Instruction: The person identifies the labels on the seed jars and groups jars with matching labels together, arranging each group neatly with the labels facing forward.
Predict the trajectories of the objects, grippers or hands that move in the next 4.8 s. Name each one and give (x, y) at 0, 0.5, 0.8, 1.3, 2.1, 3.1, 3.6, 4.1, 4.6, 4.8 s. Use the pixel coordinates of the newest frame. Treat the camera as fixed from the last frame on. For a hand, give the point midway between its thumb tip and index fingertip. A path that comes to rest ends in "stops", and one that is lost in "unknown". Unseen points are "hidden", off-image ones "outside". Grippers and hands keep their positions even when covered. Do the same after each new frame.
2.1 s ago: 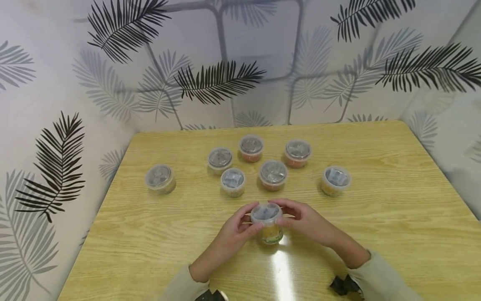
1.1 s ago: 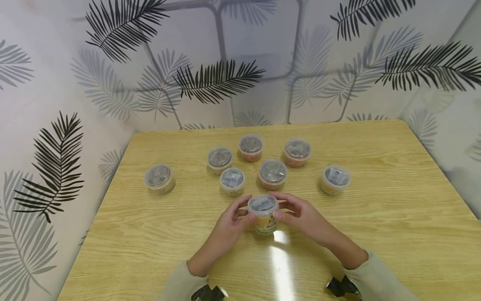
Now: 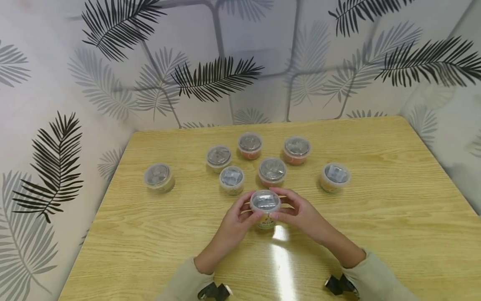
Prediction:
small seed jar with yellow label: (265, 207) (268, 209) (276, 213) (320, 195) (374, 181) (356, 174) (343, 174) (324, 179) (299, 182) (291, 184)
small seed jar with yellow label: (334, 177) (334, 177) (334, 177) (334, 177) (334, 177) (334, 177) (317, 176) (297, 181) (273, 182) (265, 183)
seed jar with red label: (272, 172) (272, 172) (272, 172) (272, 172) (274, 171) (278, 184) (275, 208) (271, 221) stops
left hand: (259, 198) (262, 200) (260, 194) (267, 178) (275, 166) (280, 180) (278, 199) (275, 212) (272, 215) (270, 215)
right hand: (270, 197) (270, 200) (277, 203) (319, 188) (371, 177) (354, 170) (341, 170) (322, 174) (300, 178) (292, 179)

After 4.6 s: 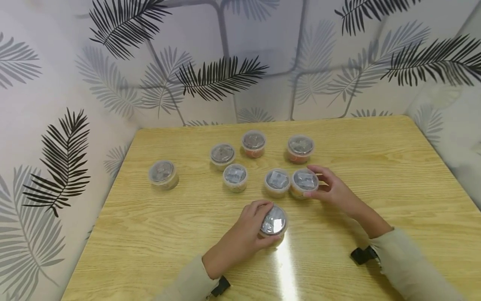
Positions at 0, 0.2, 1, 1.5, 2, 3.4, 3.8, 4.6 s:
small seed jar with yellow label: (304, 182) (295, 184) (286, 182) (283, 180) stops
small seed jar with yellow label: (277, 182) (270, 183) (258, 179) stops
seed jar with red label: (273, 222) (273, 222) (270, 211) (270, 211) (272, 208) (279, 195) (277, 195) (280, 198)
left hand: (275, 214) (274, 214) (272, 201) (273, 202) (274, 200) (269, 185) (268, 186) (271, 190)
right hand: (304, 177) (296, 178) (287, 175) (284, 174) (294, 175) (284, 186) (282, 187) (280, 189)

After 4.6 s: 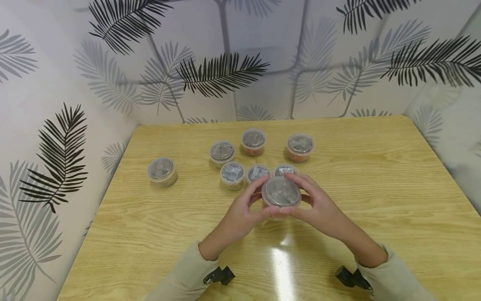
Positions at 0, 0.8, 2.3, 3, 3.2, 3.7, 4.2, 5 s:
seed jar with red label: (281, 196) (325, 174) (360, 168) stops
seed jar with pale yellow label: (222, 153) (222, 153) (223, 152) (221, 152) (221, 152) (221, 151) (226, 142) (267, 178)
left hand: (272, 188) (239, 153) (224, 145) (225, 147) (226, 147) (225, 145) (230, 137) (263, 169)
right hand: (281, 187) (324, 166) (356, 162) (374, 152) (372, 153) (366, 155) (331, 161) (279, 175)

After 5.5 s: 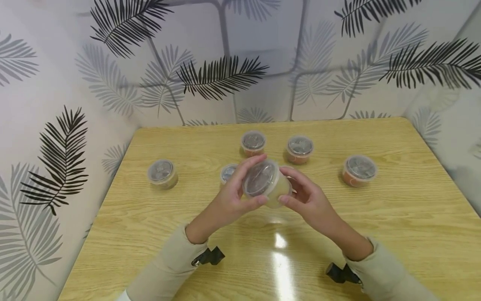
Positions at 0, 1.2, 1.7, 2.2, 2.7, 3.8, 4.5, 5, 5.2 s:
left hand: (266, 172) (264, 174) (263, 174) (262, 173) (262, 177) (262, 174) (264, 177) (256, 169) (258, 171)
right hand: (277, 180) (281, 175) (283, 176) (281, 179) (283, 175) (281, 184) (281, 181) (285, 177) (286, 178)

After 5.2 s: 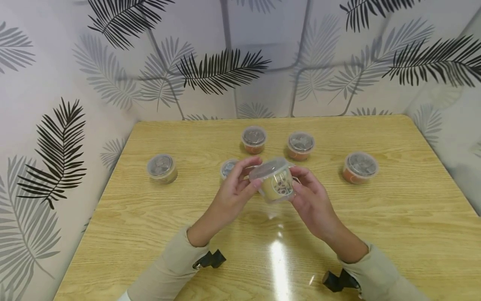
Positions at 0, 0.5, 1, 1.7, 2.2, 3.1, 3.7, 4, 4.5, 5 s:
seed jar with pale yellow label: (274, 181) (267, 185) (271, 183) (269, 186) (268, 188) (260, 186) (215, 162) (196, 159) (191, 165) (187, 169)
left hand: (260, 167) (264, 171) (262, 172) (266, 178) (270, 182) (267, 180) (223, 158) (205, 155) (200, 158) (197, 164)
right hand: (288, 175) (279, 179) (283, 176) (279, 180) (276, 183) (275, 177) (299, 144) (300, 139) (295, 140) (294, 141)

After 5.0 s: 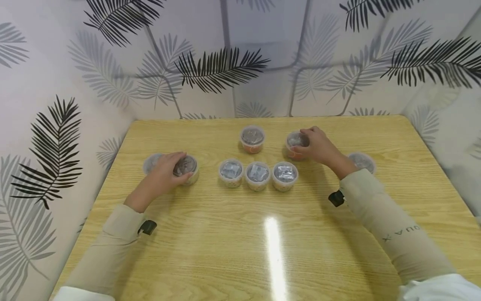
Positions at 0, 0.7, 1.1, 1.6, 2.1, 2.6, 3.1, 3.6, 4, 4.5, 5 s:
seed jar with red label: (298, 145) (297, 145) (297, 145) (298, 145) (296, 138) (264, 166) (264, 170) (259, 170) (261, 173) (263, 179) (268, 185)
left hand: (195, 163) (195, 165) (193, 165) (193, 159) (213, 153) (246, 151) (254, 157) (247, 160) (252, 166) (256, 170) (261, 178)
right hand: (293, 141) (293, 140) (292, 140) (293, 139) (293, 133) (268, 157) (267, 164) (269, 164) (266, 168) (267, 170) (270, 180)

